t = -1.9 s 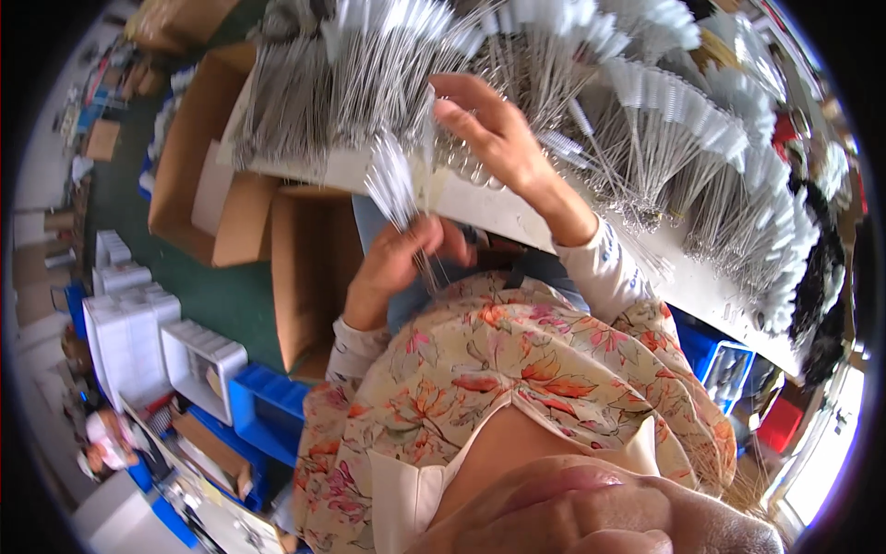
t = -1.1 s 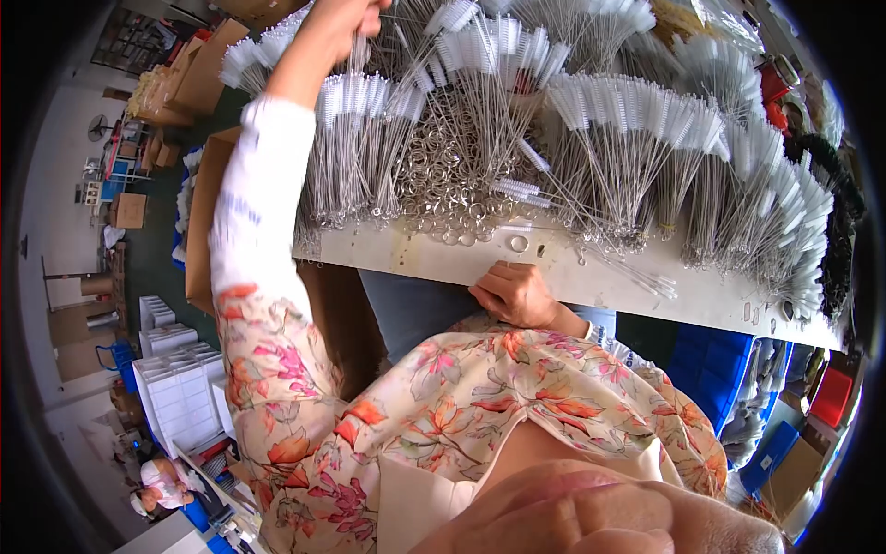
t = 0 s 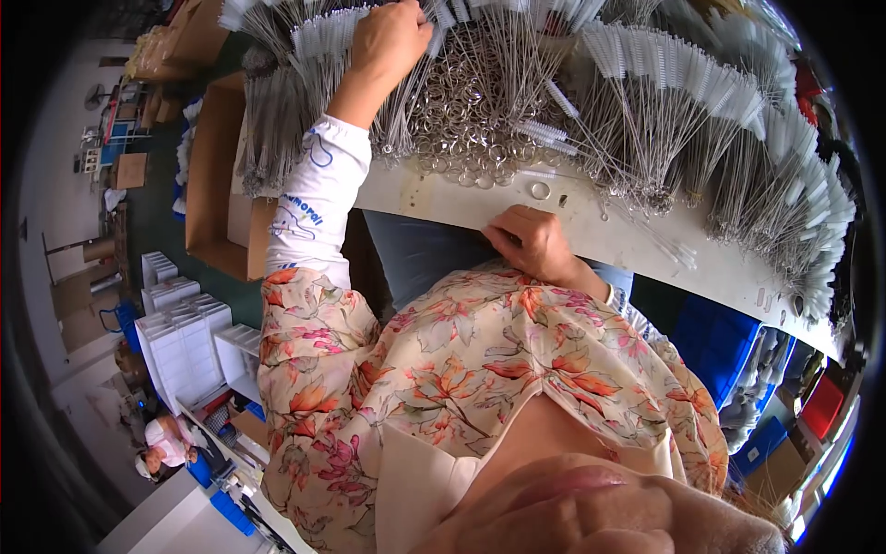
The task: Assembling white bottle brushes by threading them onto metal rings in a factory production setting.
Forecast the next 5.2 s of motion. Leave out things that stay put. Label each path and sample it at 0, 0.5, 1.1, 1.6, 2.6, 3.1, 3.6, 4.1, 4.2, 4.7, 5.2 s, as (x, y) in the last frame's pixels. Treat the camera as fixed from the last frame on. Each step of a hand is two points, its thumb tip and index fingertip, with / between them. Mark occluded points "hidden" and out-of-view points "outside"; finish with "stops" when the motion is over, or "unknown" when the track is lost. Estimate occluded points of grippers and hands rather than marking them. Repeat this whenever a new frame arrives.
bunch of white bottle brushes on a ring: hidden hidden hidden (441, 3) (367, 1) (283, 13) (307, 286) (343, 313) (331, 299) (395, 302) (394, 290)
left hand: (422, 17)/(414, 4) (446, 36)/(452, 44) outside (427, 4)/(414, 2) unknown
right hand: (491, 235)/(501, 235) (484, 41)/(471, 12) (487, 48)/(474, 27) (481, 46)/(466, 33) (484, 41)/(483, 26) outside outside (409, 187)/(415, 201) (416, 324)/(407, 316) (388, 308)/(382, 316) (405, 292)/(393, 291)

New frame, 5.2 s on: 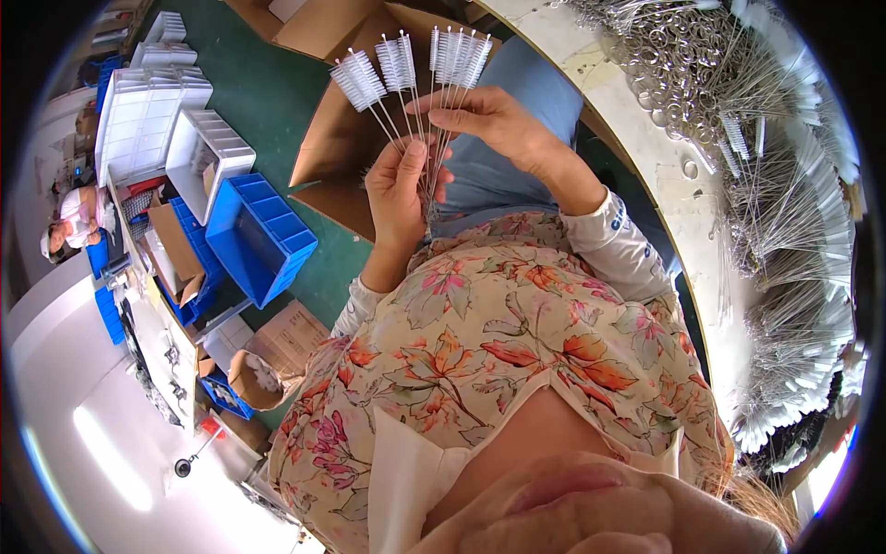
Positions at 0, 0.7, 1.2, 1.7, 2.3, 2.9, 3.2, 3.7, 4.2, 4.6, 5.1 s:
bunch of white bottle brushes on a ring: (417, 108) (420, 112) (420, 109) (455, 105) (467, 103) (379, 100) (319, 85) (437, 103) (516, 109) (612, 142) (581, 131)
single thin wire brush: hidden hidden hidden hidden hidden hidden hidden (723, 270) (732, 293) (667, 157) (651, 145)
left hand: (414, 144)/(432, 139) (424, 149)/(429, 142) (428, 148)/(419, 139) (428, 158)/(439, 157) (437, 138)/(444, 134) (311, 98)/(316, 87) (284, 70)/(284, 75) (352, 63)/(349, 66) (463, 86)/(465, 79) (596, 116)/(595, 107) (582, 101)/(587, 92)
right hand: (434, 116)/(413, 109) (431, 120)/(423, 115) (434, 120)/(427, 107) (443, 89)/(434, 92) (453, 72)/(436, 74) (645, 204)/(649, 196) (714, 254)/(723, 251) (715, 247)/(721, 247) (737, 306)/(746, 301) (626, 169)/(625, 147) (603, 152)/(600, 139)

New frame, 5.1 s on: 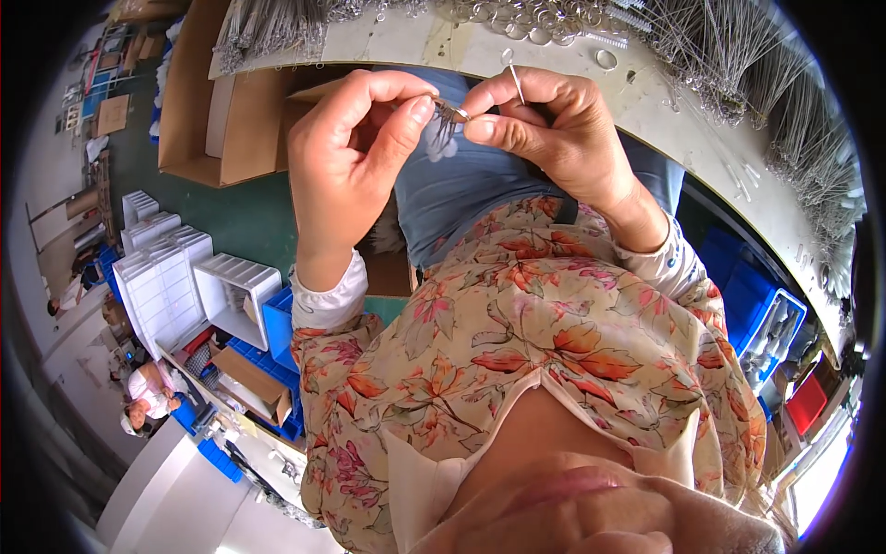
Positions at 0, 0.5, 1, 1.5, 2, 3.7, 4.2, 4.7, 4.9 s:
bunch of white bottle brushes on a ring: (443, 130) (452, 110) (440, 119) (433, 124) (472, 112) (529, 161) (605, 167) (527, 115) (493, 114)
left hand: (423, 104)/(423, 92) (395, 95)/(397, 79) (389, 87)/(384, 71) (405, 85)/(402, 70) (454, 109)/(442, 92) (511, 157)/(502, 158) (538, 72)/(538, 61) (526, 96)/(530, 86) (485, 89)/(487, 92)
right hand: (475, 132)/(468, 122) (485, 100)/(451, 65) (463, 127)/(426, 96) (454, 123)/(444, 100) (464, 68)/(453, 86) (546, 174)/(547, 166) (591, 148)/(585, 139) (543, 120)/(552, 100) (509, 128)/(513, 102)

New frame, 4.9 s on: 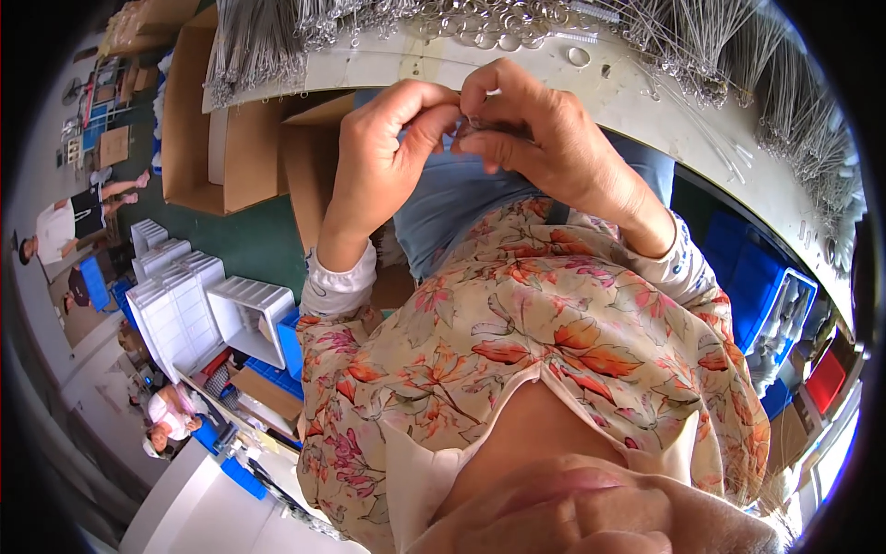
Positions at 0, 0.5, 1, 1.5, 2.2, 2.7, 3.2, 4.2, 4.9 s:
bunch of white bottle brushes on a ring: (461, 132) (420, 146) (325, 208) (383, 261) hidden hidden hidden hidden hidden
bunch of white bottle brushes on a ring: hidden hidden hidden hidden hidden hidden outside hidden (399, 103)
left hand: (450, 107)/(454, 109) (382, 115)/(406, 111) (380, 180)/(366, 165) (404, 226)/(400, 227) outside outside outside unknown
right hand: (476, 144)/(478, 117) (427, 143)/(428, 125) (398, 152)/(402, 170) (468, 128)/(462, 145) (572, 32)/(569, 20) (603, 14)/(595, 4) outside (596, 7)/outside (389, 121)/(357, 130)

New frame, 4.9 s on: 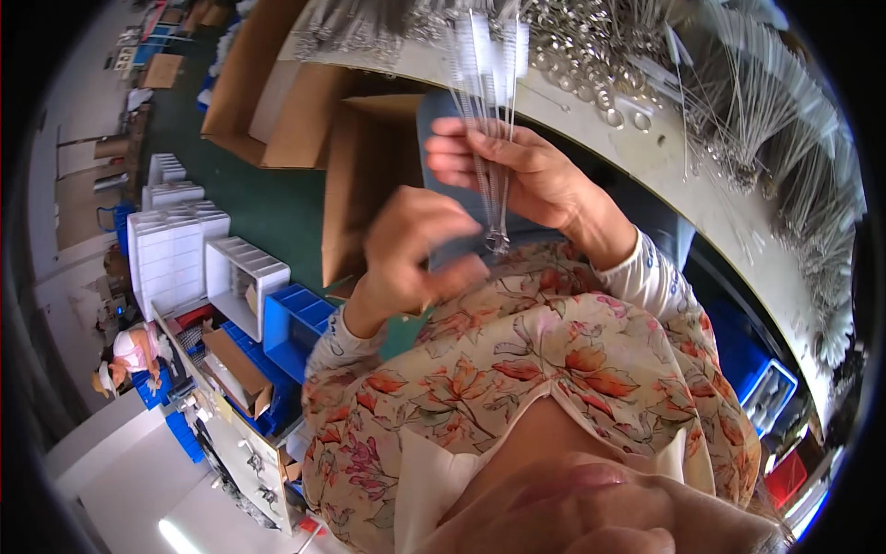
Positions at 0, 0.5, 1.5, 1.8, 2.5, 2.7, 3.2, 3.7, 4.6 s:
bunch of white bottle brushes on a ring: (490, 118) (490, 137) (494, 128) (487, 132) (502, 139) (502, 141) (498, 141) (497, 141) (506, 159)
left hand: (479, 254)/(469, 215) (481, 177)/(495, 167) (493, 176)/(492, 165) (476, 170)/(479, 161) (462, 172)/(486, 162) (461, 171)/(484, 154) (452, 170)/(455, 146) (445, 169)/(450, 165) (436, 218)/(446, 220)
right hand: (477, 130)/(441, 129) (487, 160)/(465, 150) (494, 147)/(478, 135) (497, 150)/(480, 141) (492, 148)/(480, 141) (493, 146)/(482, 142) (491, 150)/(486, 141) (493, 154)/(488, 140) (486, 151)/(476, 141)

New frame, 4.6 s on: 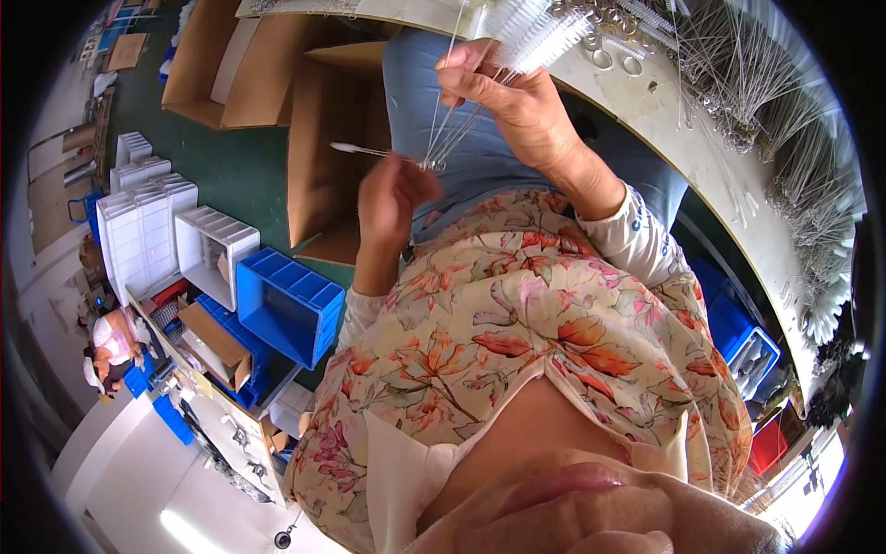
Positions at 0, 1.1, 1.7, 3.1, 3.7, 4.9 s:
bunch of white bottle brushes on a ring: (478, 86) outside (517, 29) (310, 120) (240, 101) (339, 116)
single thin wire brush: hidden outside hidden (485, 17) (485, 17) hidden
single thin wire brush: hidden hidden hidden hidden (718, 159) (388, 66)
left hand: (401, 161)/(413, 163) (478, 30)/(480, 16) (374, 86)/(383, 47) (184, 183)/(196, 167) (173, 150)/(177, 146) (252, 91)/(248, 93)
right hand: (454, 77)/(443, 68) outside unknown

